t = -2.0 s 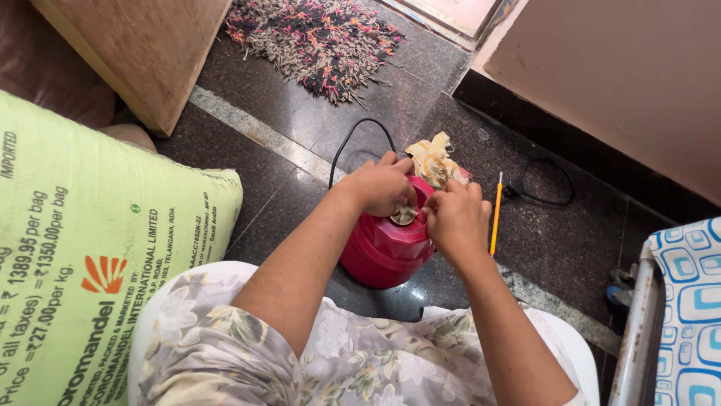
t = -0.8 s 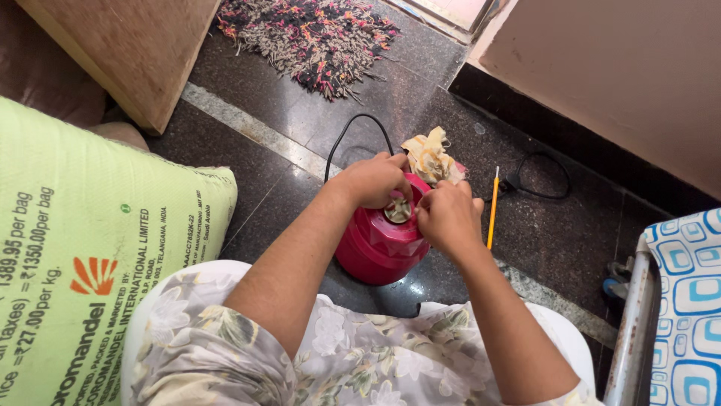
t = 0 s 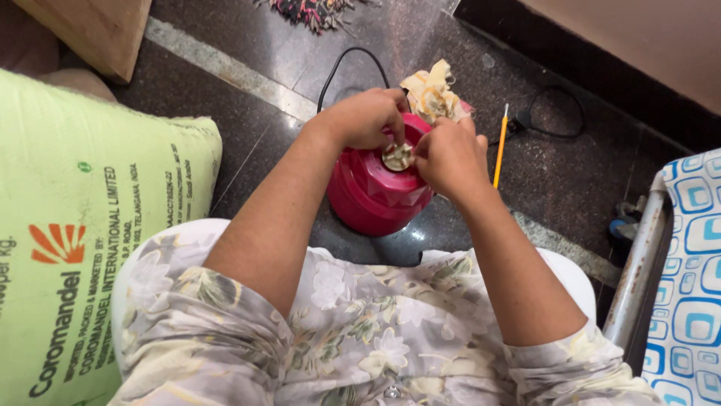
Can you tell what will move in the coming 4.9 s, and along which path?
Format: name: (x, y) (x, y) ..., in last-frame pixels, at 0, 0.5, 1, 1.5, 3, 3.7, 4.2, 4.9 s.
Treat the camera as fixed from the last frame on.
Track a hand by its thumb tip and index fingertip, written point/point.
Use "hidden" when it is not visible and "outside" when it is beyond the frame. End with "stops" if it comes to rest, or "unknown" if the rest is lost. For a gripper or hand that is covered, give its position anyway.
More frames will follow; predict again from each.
left hand: (383, 150)/(401, 145) (384, 144)/(405, 142) (383, 143)/(401, 140) (381, 143)/(401, 138) (381, 144)/(400, 140) (379, 144)/(399, 141) (383, 156)/(387, 139) (390, 143)/(399, 138)

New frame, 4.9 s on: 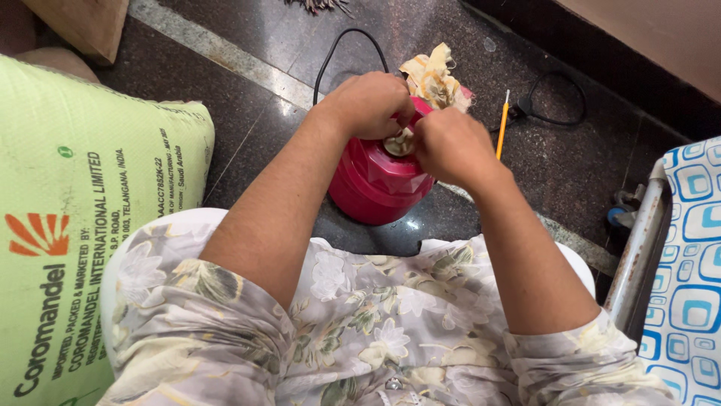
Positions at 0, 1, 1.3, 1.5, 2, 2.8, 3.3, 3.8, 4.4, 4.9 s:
long screwdriver with yellow shaft and purple handle: (499, 149) (499, 149) (499, 149) (499, 149) (499, 149) (499, 149) (528, 150) (516, 161) (561, 96) (581, 169)
small flat metal tool: hidden hidden (411, 145) (447, 130) (453, 133) (454, 164) (453, 180) stops
right hand: (422, 148)/(419, 148) (421, 156)/(420, 153) (422, 149)/(421, 143) (456, 128)/(454, 129) (470, 135)/(464, 138) (460, 162)/(463, 167) (487, 171)/(491, 173) (483, 185)/(496, 184) (529, 129)/(527, 117) (584, 185)/(587, 174)

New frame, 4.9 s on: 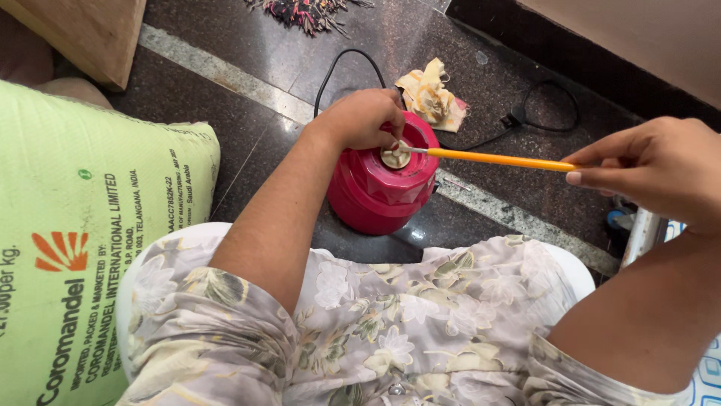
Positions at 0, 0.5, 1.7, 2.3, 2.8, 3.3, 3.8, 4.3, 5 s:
long screwdriver with yellow shaft and purple handle: (558, 166) (533, 204) hidden outside (553, 310) (545, 177) (587, 144) (560, 135) hidden
left hand: (390, 146)/(393, 139) (390, 145)/(394, 137) (380, 143)/(394, 136) (417, 160)/(442, 136) (435, 164)/(446, 162) (412, 134)/(414, 127) (418, 155)/(420, 146) (411, 161)/(415, 149) (399, 154)/(412, 149)
right hand: (577, 182)/(579, 171) (536, 183)/(534, 168) (545, 206)/(513, 191) (508, 184)/(502, 188) (422, 236)/(428, 207) (464, 96)/(462, 97) (494, 87)/(494, 90) (474, 95)/(475, 93) (449, 151)/(439, 149)

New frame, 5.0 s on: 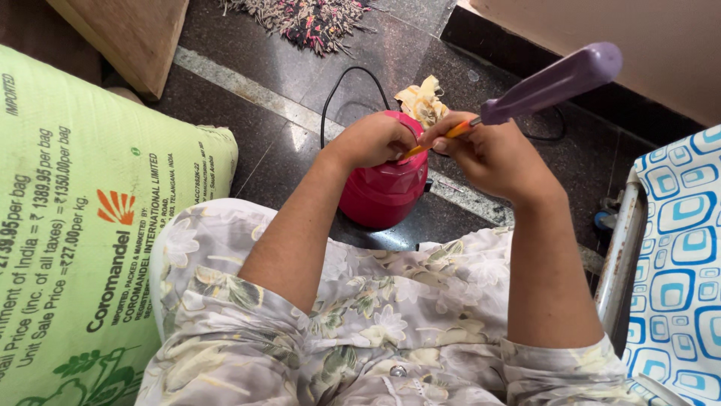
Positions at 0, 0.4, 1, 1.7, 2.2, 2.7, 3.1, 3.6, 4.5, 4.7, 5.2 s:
long screwdriver with yellow shaft and purple handle: (462, 129) (471, 130) (493, 125) (529, 103) (508, 102) (524, 119) (513, 140) (498, 131) (484, 134) (470, 145) (516, 109)
left hand: (397, 154)/(409, 150) (389, 152)/(403, 149) (386, 150)/(397, 151) (389, 149)/(396, 147) (389, 147)/(399, 132) (391, 142)/(399, 133) (385, 130)/(398, 123) (381, 132)/(395, 121) (376, 148)/(392, 120) stops
right hand: (439, 145)/(430, 143) (444, 147)/(433, 146) (456, 136)/(447, 139) (497, 107)/(491, 115) (471, 111)/(470, 118) (493, 121)/(484, 131) (470, 139)/(459, 144) (452, 140)/(443, 143) (440, 142)/(434, 145) (428, 152)/(425, 152) (474, 115)/(468, 125)

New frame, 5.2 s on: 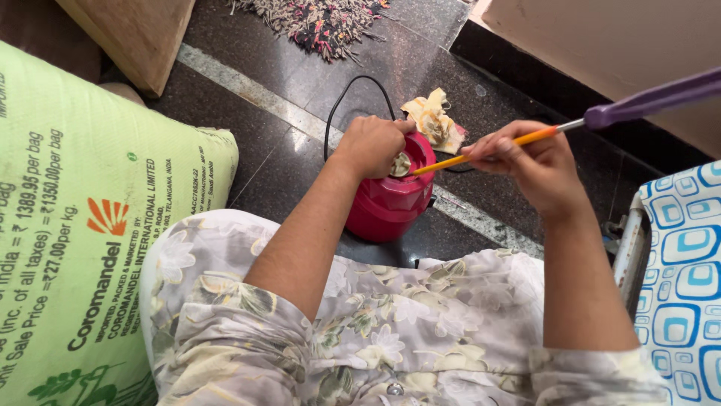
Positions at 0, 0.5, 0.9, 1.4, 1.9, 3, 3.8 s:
long screwdriver with yellow shaft and purple handle: (543, 134) (535, 166) (510, 203) (473, 220) (407, 243) (426, 218) (462, 177)
left hand: (389, 158)/(404, 136) (389, 145)/(404, 136) (388, 151)/(398, 149) (390, 150)/(405, 139) (388, 139)/(392, 129) (391, 139)/(394, 124) (399, 138)/(401, 138)
right hand: (496, 137)/(489, 147) (495, 162)/(483, 166) (465, 194)/(457, 194) (430, 210)/(428, 202) (385, 223)/(389, 213) (401, 201)/(398, 199) (431, 187)/(430, 180)

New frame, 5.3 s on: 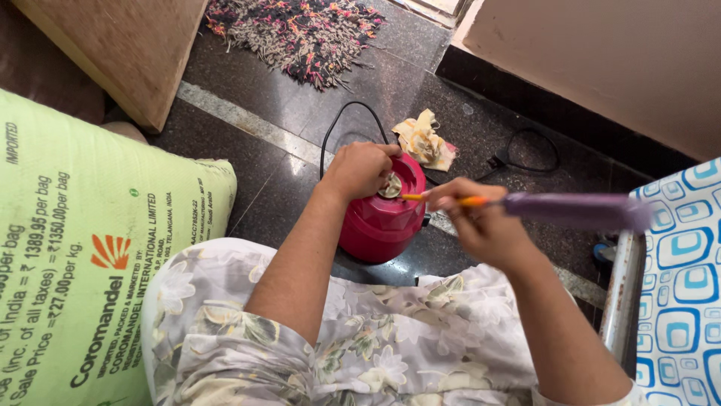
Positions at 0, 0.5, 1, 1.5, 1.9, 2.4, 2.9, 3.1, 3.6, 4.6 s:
long screwdriver with yellow shaft and purple handle: (479, 201) (400, 258) (495, 162) (531, 146) (532, 162) (525, 164) (514, 176) (521, 175) (523, 193) (442, 242)
right hand: (438, 203)/(431, 205) (394, 256)/(397, 245) (455, 157)/(448, 172) (493, 142)/(482, 157) (495, 155)/(482, 169) (485, 159)/(473, 172) (473, 177)/(462, 186) (480, 172)/(469, 183) (480, 188)/(466, 194) (407, 222)/(402, 221)

